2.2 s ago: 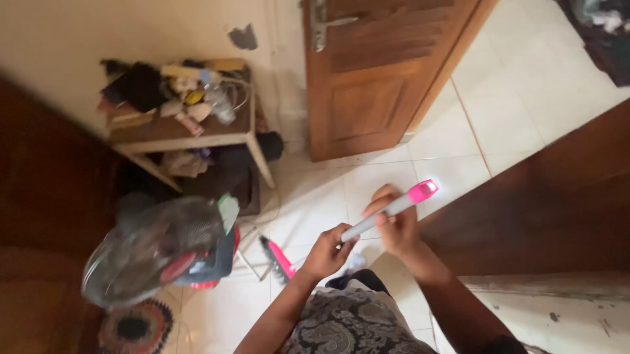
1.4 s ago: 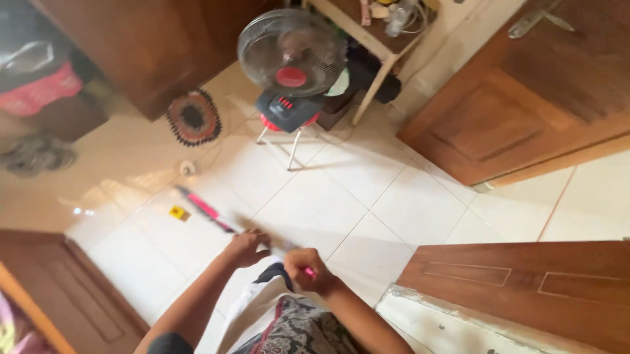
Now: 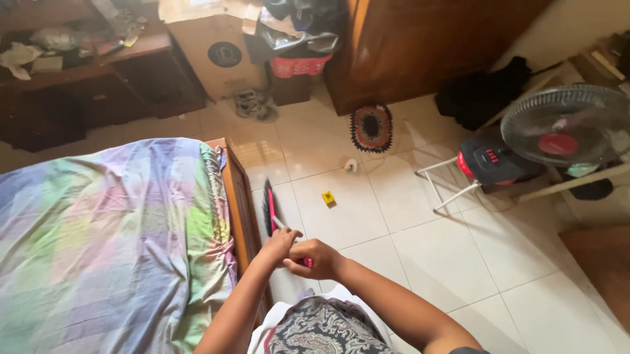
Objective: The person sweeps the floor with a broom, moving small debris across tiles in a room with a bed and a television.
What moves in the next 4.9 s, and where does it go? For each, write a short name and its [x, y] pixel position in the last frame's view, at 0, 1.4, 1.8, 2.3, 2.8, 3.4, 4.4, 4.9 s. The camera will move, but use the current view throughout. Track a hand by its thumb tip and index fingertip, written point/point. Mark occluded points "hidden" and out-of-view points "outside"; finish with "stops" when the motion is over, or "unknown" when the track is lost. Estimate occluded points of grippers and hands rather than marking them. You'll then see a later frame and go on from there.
pink broom with black bristles and grey handle: [283, 232] [382, 194] [294, 241] [264, 254] [345, 294] [362, 315] outside outside
left hand: [297, 254]/[302, 235] [350, 261]/[343, 247] [299, 263]/[303, 243] [288, 287]/[308, 274] [313, 328]/[332, 318] [304, 298]/[334, 300] outside outside
right hand: [288, 262]/[302, 263] [435, 190]/[435, 202] [316, 251]/[322, 263] [284, 268]/[285, 261] [305, 292]/[312, 288] [305, 295]/[307, 296] outside outside

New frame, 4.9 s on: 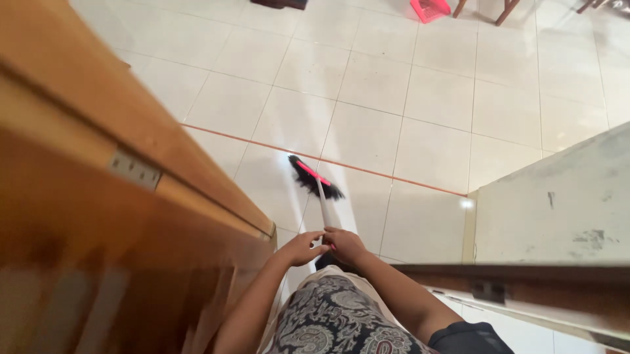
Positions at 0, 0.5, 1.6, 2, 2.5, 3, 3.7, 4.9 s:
pink broom with black bristles and grey handle: [323, 201] [333, 116] [314, 90] [291, 62] [192, 76] [258, 28] [142, 30] outside
left hand: [326, 249]/[325, 233] [306, 202]/[302, 200] [326, 104]/[320, 95] [302, 88]/[296, 77] [222, 103]/[212, 96] [223, 81]/[215, 81] [175, 74]/[163, 71] outside
right hand: [327, 246]/[327, 244] [341, 133]/[332, 124] [341, 89]/[337, 92] [272, 65]/[266, 65] [207, 58]/[214, 59] [259, 35]/[268, 38] [158, 42]/[167, 40] outside

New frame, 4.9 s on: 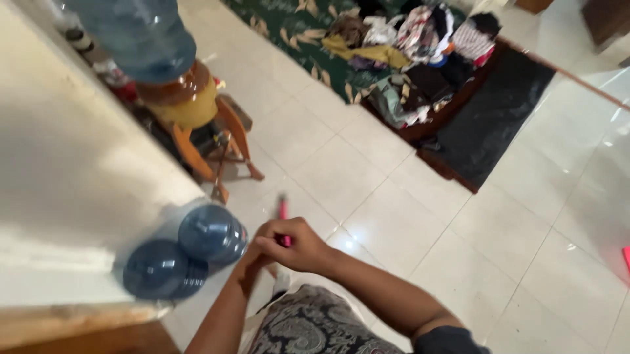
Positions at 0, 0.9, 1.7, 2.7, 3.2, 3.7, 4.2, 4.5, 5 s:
pink broom with black bristles and grey handle: [282, 222] [335, 240] [296, 254] [280, 220] [333, 216] [329, 162] [289, 150] [363, 157] [396, 125]
left hand: [289, 238]/[289, 232] [294, 242]/[301, 223] [317, 275]/[324, 269] [288, 262]/[285, 251] [245, 214]/[248, 206] [237, 182]/[239, 180] [288, 172]/[291, 162] [330, 171]/[334, 166] [311, 129]/[314, 128]
right hand: [261, 246]/[271, 252] [277, 205]/[286, 213] [307, 258]/[304, 266] [259, 266]/[273, 274] [331, 228]/[335, 239] [283, 153]/[292, 162] [285, 176]/[288, 177] [377, 181]/[378, 185] [393, 119]/[394, 132]

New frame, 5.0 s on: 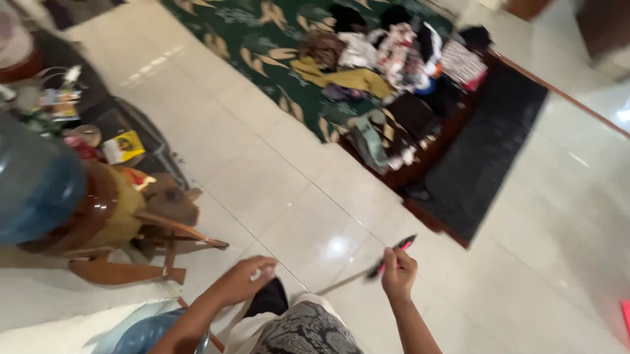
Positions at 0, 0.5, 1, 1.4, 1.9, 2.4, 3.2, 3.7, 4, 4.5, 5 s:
pink broom with black bristles and grey handle: [394, 258] [219, 168] [182, 95] [179, 41] [179, 29] [104, 15] outside [136, 2] outside outside [216, 46]
left hand: [272, 275]/[277, 263] [241, 187]/[247, 174] [232, 107]/[237, 102] [232, 59]/[232, 57] [148, 39]/[145, 39] [94, 14]/[88, 18] outside outside [133, 7]/outside [129, 29]/[137, 24] [156, 26]/[168, 23]
right hand: [389, 249]/[392, 268] [233, 162]/[232, 169] [230, 69]/[215, 58] [221, 34]/[227, 30] [214, 17]/[213, 24] [130, 25]/[129, 26] outside [154, 9]/[159, 15] outside outside [204, 42]/[206, 51]

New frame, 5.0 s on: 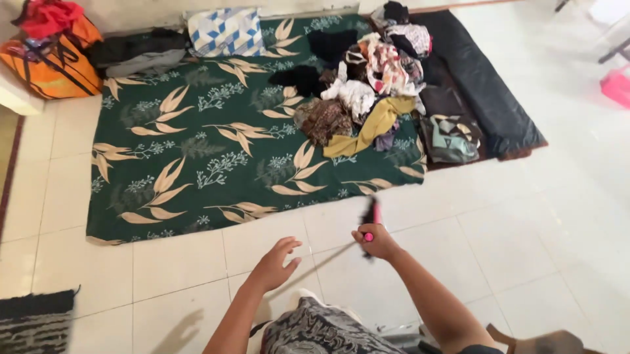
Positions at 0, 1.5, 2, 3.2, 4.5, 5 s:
pink broom with black bristles and grey handle: [373, 226] [104, 233] [79, 201] outside outside [30, 110]
left hand: [299, 261]/[299, 245] [132, 256]/[118, 248] [109, 224]/[97, 220] outside outside outside
right hand: [352, 232]/[363, 239] [133, 260]/[124, 263] [111, 228]/[113, 221] [30, 190]/[33, 186] [9, 64]/[19, 76] [56, 105]/[60, 113]

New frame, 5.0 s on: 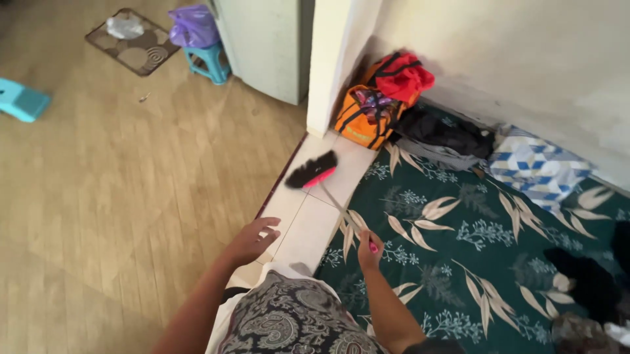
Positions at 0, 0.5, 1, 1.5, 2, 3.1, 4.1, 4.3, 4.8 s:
pink broom with black bristles and grey handle: [339, 206] [315, 249] [202, 255] [166, 353] [154, 318] [253, 192] [305, 230] [267, 248] [209, 317]
left hand: [277, 234]/[278, 222] [295, 273]/[308, 262] [197, 281]/[206, 283] outside [147, 314]/[159, 317] [233, 226]/[252, 208] [266, 221]/[276, 217] [255, 243]/[267, 241] [214, 341]/[218, 344]
right hand: [365, 225]/[359, 232] [326, 264]/[319, 273] [180, 259]/[182, 257] [128, 327]/[130, 331] [85, 293]/[88, 303] [206, 218]/[210, 225] [322, 260]/[307, 267] [280, 269]/[267, 278] [193, 329]/[193, 333]

